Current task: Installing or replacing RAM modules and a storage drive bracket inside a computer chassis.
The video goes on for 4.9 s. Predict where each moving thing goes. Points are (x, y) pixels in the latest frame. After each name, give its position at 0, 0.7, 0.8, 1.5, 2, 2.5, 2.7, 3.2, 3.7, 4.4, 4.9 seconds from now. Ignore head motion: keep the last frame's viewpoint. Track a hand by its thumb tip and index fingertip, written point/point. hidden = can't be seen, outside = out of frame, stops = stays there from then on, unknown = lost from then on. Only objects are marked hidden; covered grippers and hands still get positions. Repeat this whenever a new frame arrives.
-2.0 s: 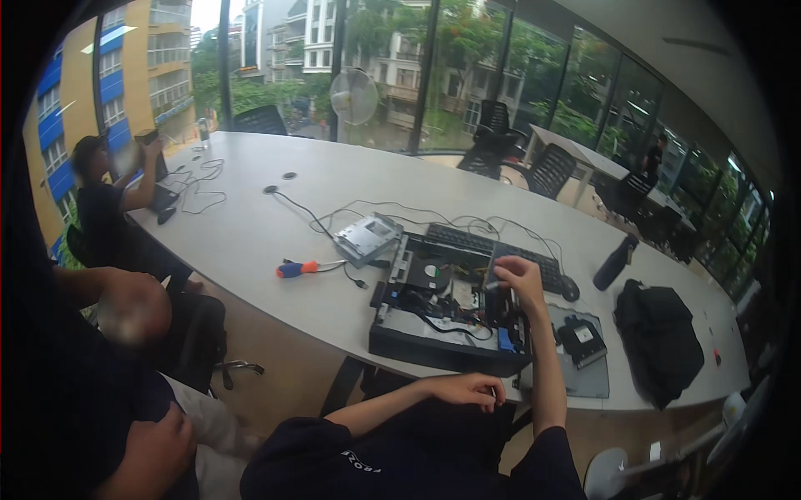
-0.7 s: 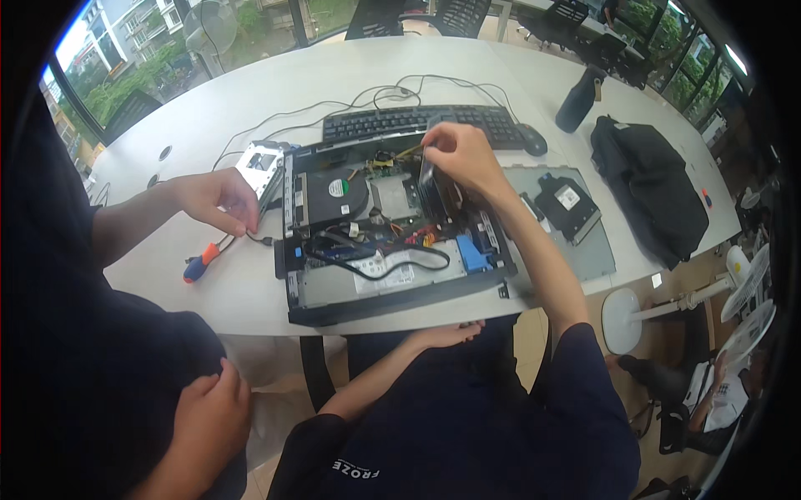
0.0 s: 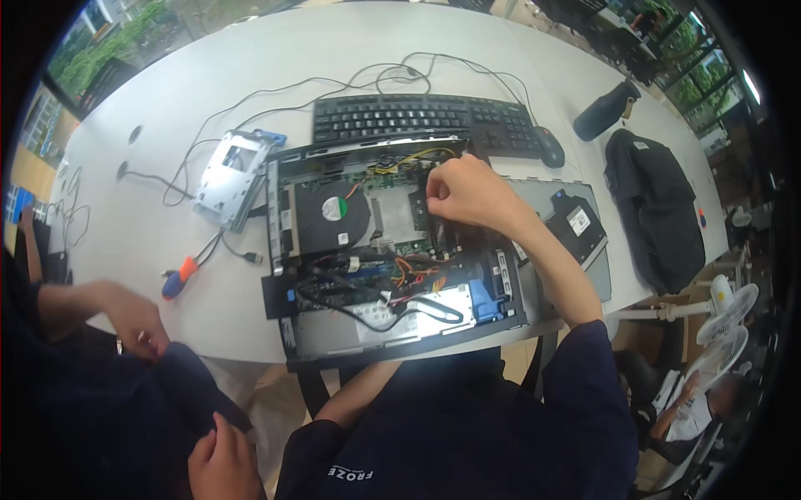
left hand: (217, 442)/(223, 422) (185, 390)/(180, 385) (188, 387)/(182, 384) (190, 452)/(193, 427) (187, 449)/(193, 426) (188, 443)/(187, 428) (190, 451)/(186, 437) (196, 459)/(190, 447) (203, 465)/(195, 455) (209, 475)/(202, 462) (212, 469)/(202, 459)

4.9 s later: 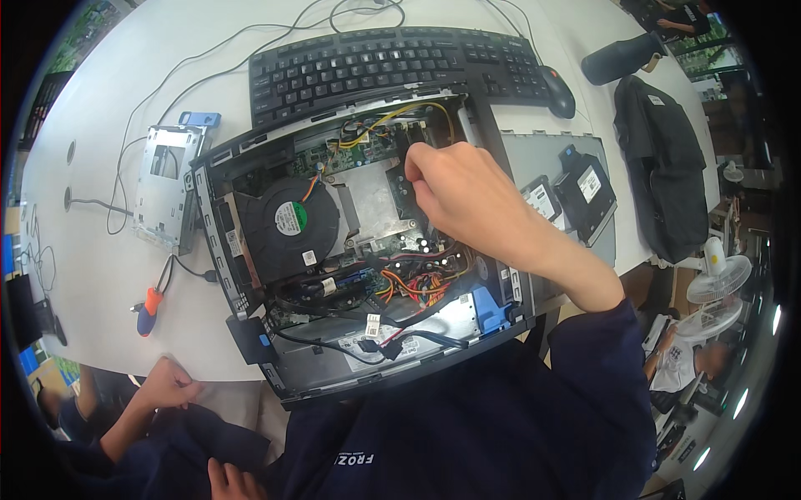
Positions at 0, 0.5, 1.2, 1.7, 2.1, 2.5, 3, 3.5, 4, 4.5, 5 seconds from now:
left hand: (239, 477)/(227, 470) (247, 468)/(236, 455) (432, 442)/(445, 419) (408, 205)/(392, 129) (425, 230)/(406, 132) (423, 233)/(407, 134) (421, 227)/(409, 128) (416, 217)/(424, 131) outside outside outside
right hand: (427, 179)/(430, 175) (423, 180)/(426, 181) (435, 216)/(436, 201) (441, 197)/(435, 184) (441, 186)/(435, 169) (443, 184)/(436, 173) (446, 180)/(437, 169) (450, 171)/(436, 157) (445, 174)/(454, 135) (440, 181)/(441, 117) (460, 227)/(434, 140)

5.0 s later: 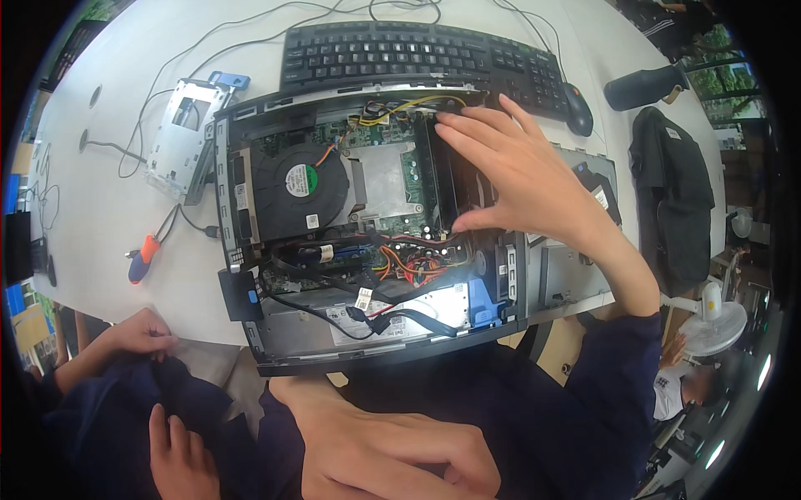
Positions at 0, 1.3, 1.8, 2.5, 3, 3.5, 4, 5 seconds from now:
left hand: outside (253, 477)/(270, 444) (201, 436)/(209, 383) (265, 348)/(273, 294) (256, 294)/(251, 254) (265, 271)/(278, 245) (282, 189)/(328, 154) (450, 271)/(441, 268)
right hand: (466, 221)/(452, 131) (449, 228)/(414, 178) (461, 189)/(422, 140) (453, 139)/(426, 108) (455, 142)/(427, 114) (464, 139)/(429, 104) (506, 150)/(494, 126) (515, 178)/(497, 162)

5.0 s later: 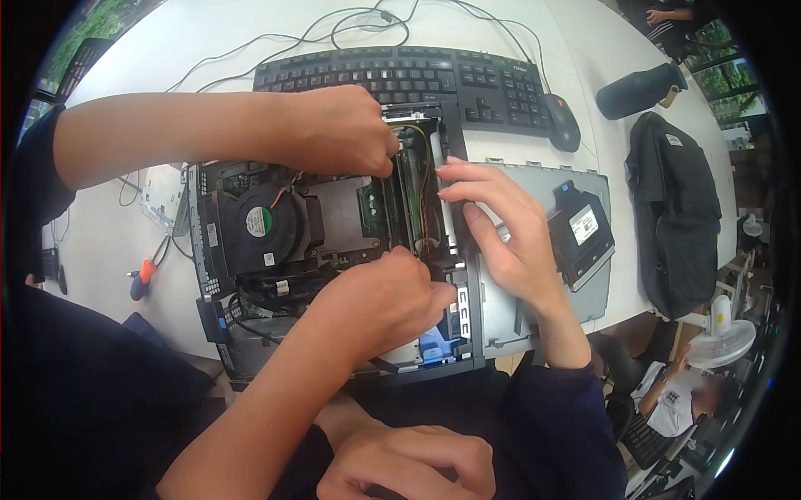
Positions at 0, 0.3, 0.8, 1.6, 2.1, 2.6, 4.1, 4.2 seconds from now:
left hand: (414, 300)/(405, 298) (385, 312)/(379, 305) (369, 212)/(366, 207) (255, 384)/(259, 323) (304, 403)/(292, 366) (380, 277)/(332, 262) (360, 179)/(357, 181) (362, 180)/(358, 180)
right hand: (474, 209)/(452, 194) (473, 212)/(450, 197) (478, 215)/(459, 199) (470, 213)/(453, 201) (407, 244)/(399, 182) (405, 242)/(398, 174) (451, 177)/(441, 151) (456, 178)/(448, 149)

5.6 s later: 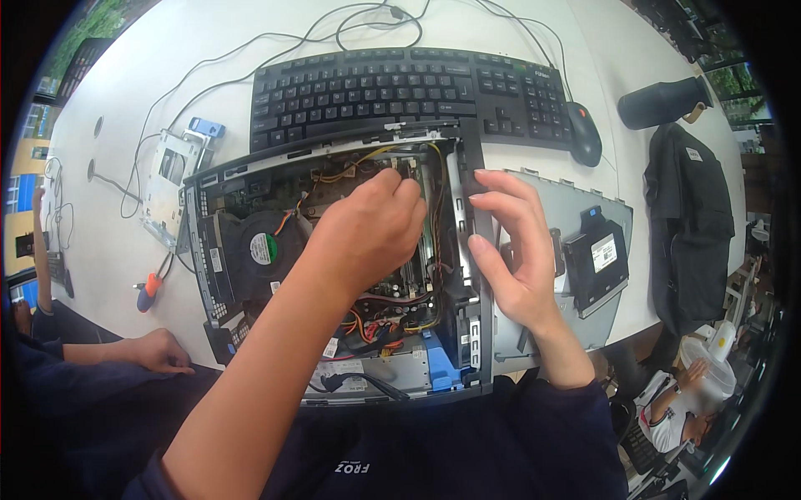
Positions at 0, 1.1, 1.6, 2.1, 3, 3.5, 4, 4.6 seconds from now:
open black computer chassis: (343, 266) (343, 266) (343, 266) (340, 266) (335, 278) (322, 281) stops
metal drive bracket with blue latch: (174, 182) (174, 182) (174, 182) (174, 182) (174, 182) (174, 182) (188, 160) (80, 254)
left hand: (395, 224)/(391, 224) (366, 408)/(366, 402) (227, 367)/(208, 340) (228, 354)/(210, 300) (248, 357)/(213, 311) (185, 302)/(158, 280) (206, 194)/(158, 148) (51, 277)/(104, 202)
right hand: (475, 242)/(472, 206) (467, 250)/(484, 193) (470, 253)/(489, 190) (457, 303)/(490, 223) (476, 281)/(487, 224) (471, 251)/(492, 203) (471, 251)/(488, 204) (470, 244)/(498, 191)

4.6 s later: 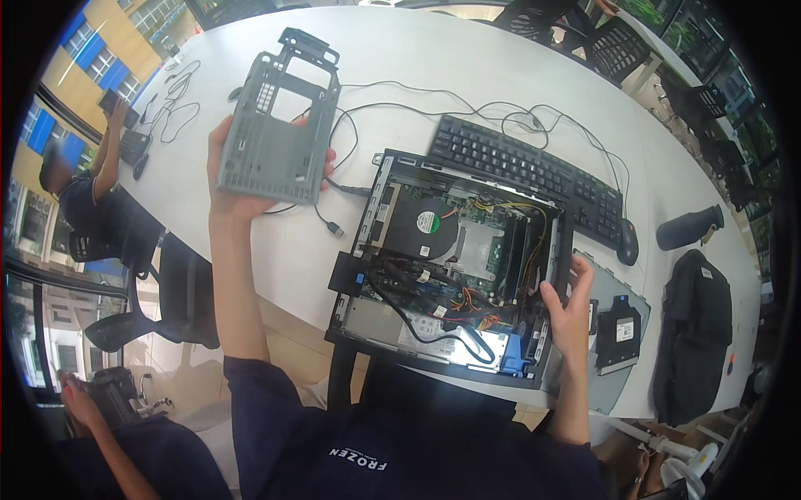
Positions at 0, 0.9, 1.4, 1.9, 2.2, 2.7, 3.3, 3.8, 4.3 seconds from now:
metal drive bracket with blue latch: (278, 127) (533, 413) (522, 425) (520, 395) (516, 393) (514, 378) (546, 387) (521, 394) (540, 385)
left hand: (228, 116)/(318, 116) (511, 459)/(489, 388) (463, 441)/(478, 400) (479, 422)/(486, 389) (481, 432)/(494, 392) (474, 411)/(485, 376) (432, 436)/(478, 353) (468, 438)/(490, 383) (479, 457)/(509, 374)
right hand: (546, 284)/(569, 258) (473, 492)/(532, 402) (541, 463)/(519, 413) (539, 418)/(544, 387) (545, 411)/(545, 381) (573, 422)/(556, 369) (590, 412)/(599, 375) (579, 386)/(583, 361) (585, 376)/(570, 340)

